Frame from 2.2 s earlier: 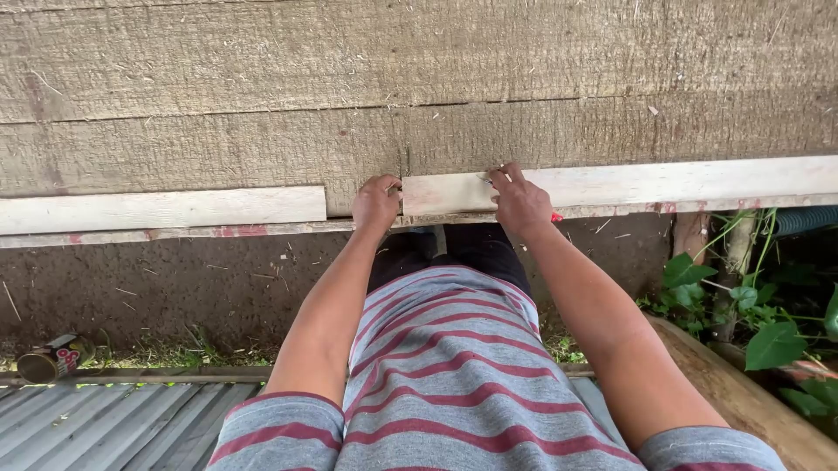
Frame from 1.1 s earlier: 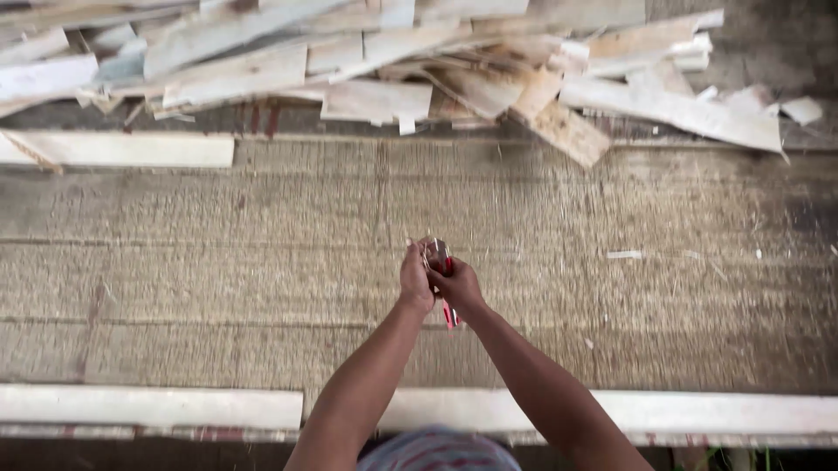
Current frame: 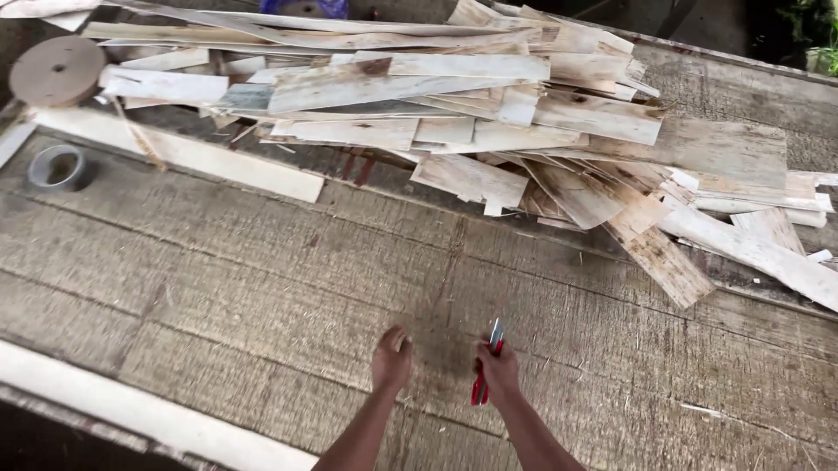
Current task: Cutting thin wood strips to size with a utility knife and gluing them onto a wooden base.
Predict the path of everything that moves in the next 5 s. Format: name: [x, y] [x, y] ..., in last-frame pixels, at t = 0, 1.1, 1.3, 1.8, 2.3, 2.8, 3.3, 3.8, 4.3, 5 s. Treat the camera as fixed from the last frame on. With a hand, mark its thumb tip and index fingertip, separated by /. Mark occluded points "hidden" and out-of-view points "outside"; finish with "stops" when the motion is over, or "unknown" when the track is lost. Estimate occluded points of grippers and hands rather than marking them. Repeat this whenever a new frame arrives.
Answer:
red utility knife: [487, 362] [372, 273] [387, 182] [416, 68] [384, 123] [405, 200] [435, 137] [403, 190] [376, 360] [443, 440]
short plain veneer strip: [469, 67] [469, 67] [469, 67] [466, 67] [438, 122] [430, 129] [444, 143] [414, 183] [364, 330] [364, 381]
left hand: [408, 338]/[405, 328] [281, 236]/[284, 227] [294, 165]/[297, 154] [367, 115]/[363, 95] [342, 139]/[345, 134] [332, 221]/[336, 218] [336, 220]/[337, 216] [324, 198]/[342, 206] [297, 324]/[301, 334] [291, 374]/[285, 355]
right hand: [478, 346]/[480, 338] [361, 256]/[372, 255] [367, 164]/[384, 166] [400, 85]/[417, 48] [384, 125]/[385, 109] [390, 205]/[403, 195] [428, 137]/[436, 130] [396, 185]/[402, 181] [366, 351]/[375, 345] [440, 420]/[447, 419]

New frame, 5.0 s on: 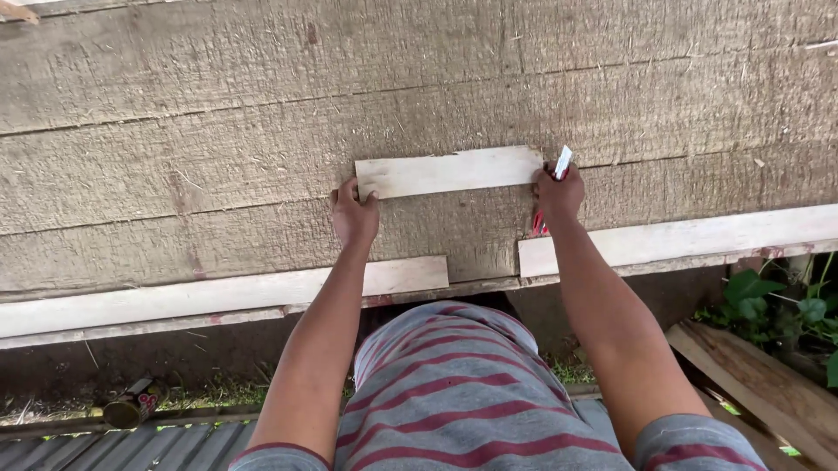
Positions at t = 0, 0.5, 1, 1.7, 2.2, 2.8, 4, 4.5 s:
red utility knife: [553, 190] [553, 184] [522, 180] [340, 123] outside outside outside [259, 117]
short plain veneer strip: [449, 171] [449, 175] [417, 170] [252, 104] [206, 91] stops
cracked veneer strip with pink marks: outside outside outside outside outside outside outside [212, 66]
left hand: [375, 196]/[357, 182] [370, 210]/[356, 195] [340, 204]/[324, 192] [155, 138]/[144, 122] outside outside outside [188, 99]/[189, 72]
right hand: [543, 174]/[549, 170] [535, 172]/[543, 169] [505, 165]/[514, 161] [320, 106]/[329, 101] outside outside outside [229, 76]/[248, 75]

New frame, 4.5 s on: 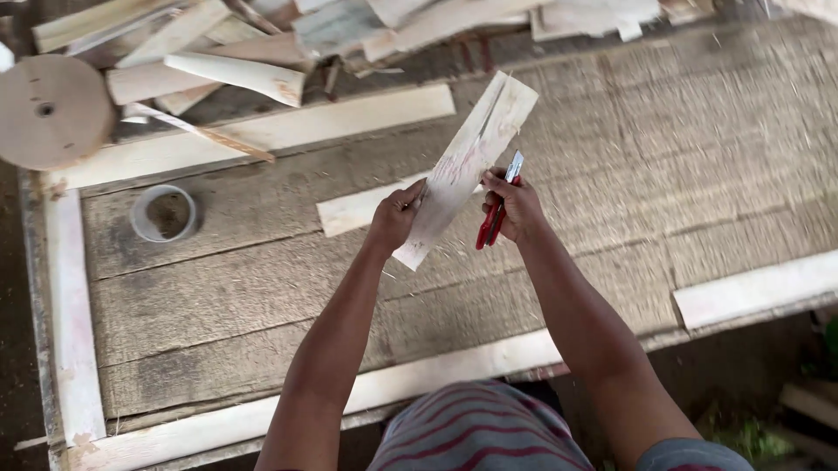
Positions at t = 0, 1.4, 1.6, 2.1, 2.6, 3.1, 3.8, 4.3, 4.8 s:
red utility knife: [499, 203] [738, 310] [735, 307] [762, 287] [768, 286] [768, 286] [764, 288] [767, 286] [771, 293]
cracked veneer strip with pink marks: [465, 170] [688, 278] [676, 280] [681, 276] [686, 276] [687, 277] [685, 274] [684, 274] [692, 273]
left hand: [420, 199]/[423, 180] [627, 278]/[632, 261] [595, 282]/[591, 272] [607, 285]/[603, 278] [605, 286]/[603, 278] [613, 288]/[610, 279] [604, 287]/[605, 275] [601, 288]/[603, 275] [640, 284]/[632, 263]
right hand: [482, 175]/[490, 174] [728, 285]/[736, 278] [730, 282]/[746, 278] [741, 269]/[751, 271] [748, 270]/[754, 264] [752, 269]/[758, 265] [746, 269]/[754, 263] [750, 268]/[756, 263] [768, 268]/[769, 274]

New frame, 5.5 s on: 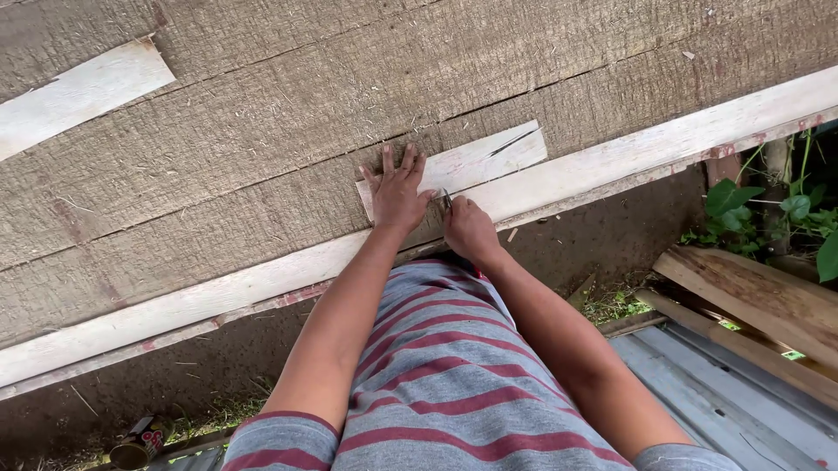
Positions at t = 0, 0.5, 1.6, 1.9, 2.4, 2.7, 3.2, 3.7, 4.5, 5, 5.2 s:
red utility knife: [448, 204] [447, 203] [444, 198] [444, 198] [447, 210] [452, 211] [450, 190] [358, 36] outside [234, 42] [230, 69]
short plain veneer strip: [76, 97] [76, 97] [76, 97] [76, 97] [76, 97] [76, 97] [76, 97] [76, 97] [76, 97] [71, 113] [86, 136]
cracked veneer strip with pink marks: [453, 170] [454, 171] [453, 169] [453, 169] [452, 169] [454, 170] [403, 107] outside outside outside outside
left hand: [435, 189]/[424, 151] [437, 189]/[424, 153] [435, 190]/[423, 154] [437, 188]/[423, 153] [435, 188]/[422, 152] [435, 201]/[425, 154] [385, 146]/[362, 98] [296, 31]/outside [260, 5]/outside [163, 78]/[137, 38] [155, 72]/[137, 45]
right hand: [447, 211]/[456, 214] [447, 211]/[456, 213] [444, 206]/[452, 211] [445, 209]/[453, 213] [449, 221]/[458, 224] [451, 220]/[461, 225] [429, 168]/[442, 177] [347, 48]/[361, 41] [274, 12]/outside [231, 67]/[235, 46] [218, 82]/[224, 68]

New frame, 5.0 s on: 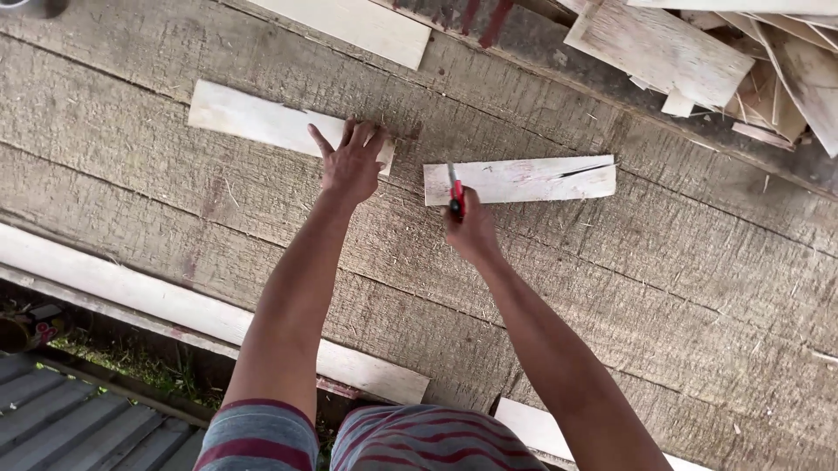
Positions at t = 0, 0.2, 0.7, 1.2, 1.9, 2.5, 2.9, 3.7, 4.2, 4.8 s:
red utility knife: [456, 198] [436, 208] [477, 214] [535, 238] [517, 247] [503, 255] [502, 255] [503, 255] [504, 255] [529, 228]
short plain veneer strip: [288, 128] [281, 148] [438, 214] [495, 243] [482, 239] [480, 237] [481, 239] [483, 241] stops
left hand: [379, 166]/[387, 132] [378, 158]/[383, 134] [440, 121]/[430, 123] [481, 170]/[482, 142] [474, 169]/[475, 146] [462, 168]/[475, 158] [464, 175]/[477, 160] [485, 152]/[481, 151] [492, 233]/[494, 170] [494, 233]/[492, 167]
right hand: [441, 212]/[453, 197] [422, 212]/[431, 200] [457, 208]/[468, 207] [510, 239]/[531, 232] [485, 258]/[524, 242] [473, 271]/[513, 255] [472, 272]/[511, 256] [472, 272]/[510, 255] [474, 273]/[510, 257] [512, 233]/[523, 232]

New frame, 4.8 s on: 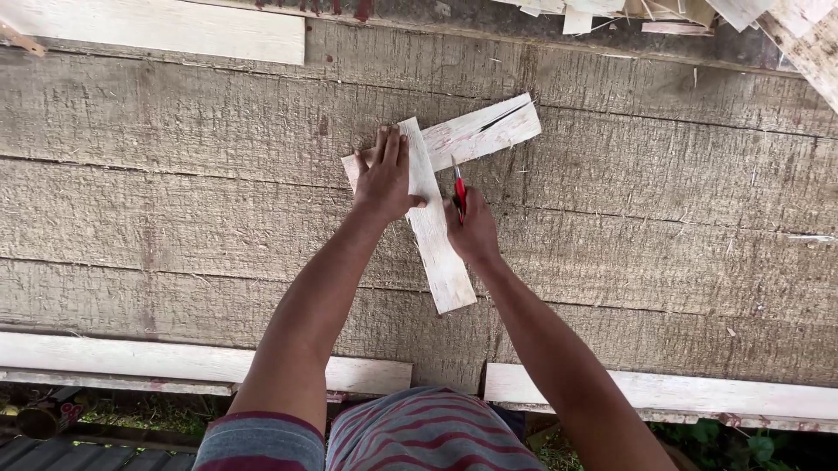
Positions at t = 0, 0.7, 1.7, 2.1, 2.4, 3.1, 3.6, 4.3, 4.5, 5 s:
red utility knife: [460, 191] [428, 149] [450, 193] [427, 150] [426, 149] [447, 175] [429, 148] [429, 153] [432, 161] [443, 194]
right hand: [443, 201]/[457, 197] [421, 168]/[434, 169] [440, 212]/[452, 211] [424, 166]/[436, 166] [420, 171]/[434, 169] [436, 196]/[451, 194] [423, 166]/[434, 165] [423, 179]/[436, 172] [425, 188]/[438, 182] [437, 207]/[450, 203]

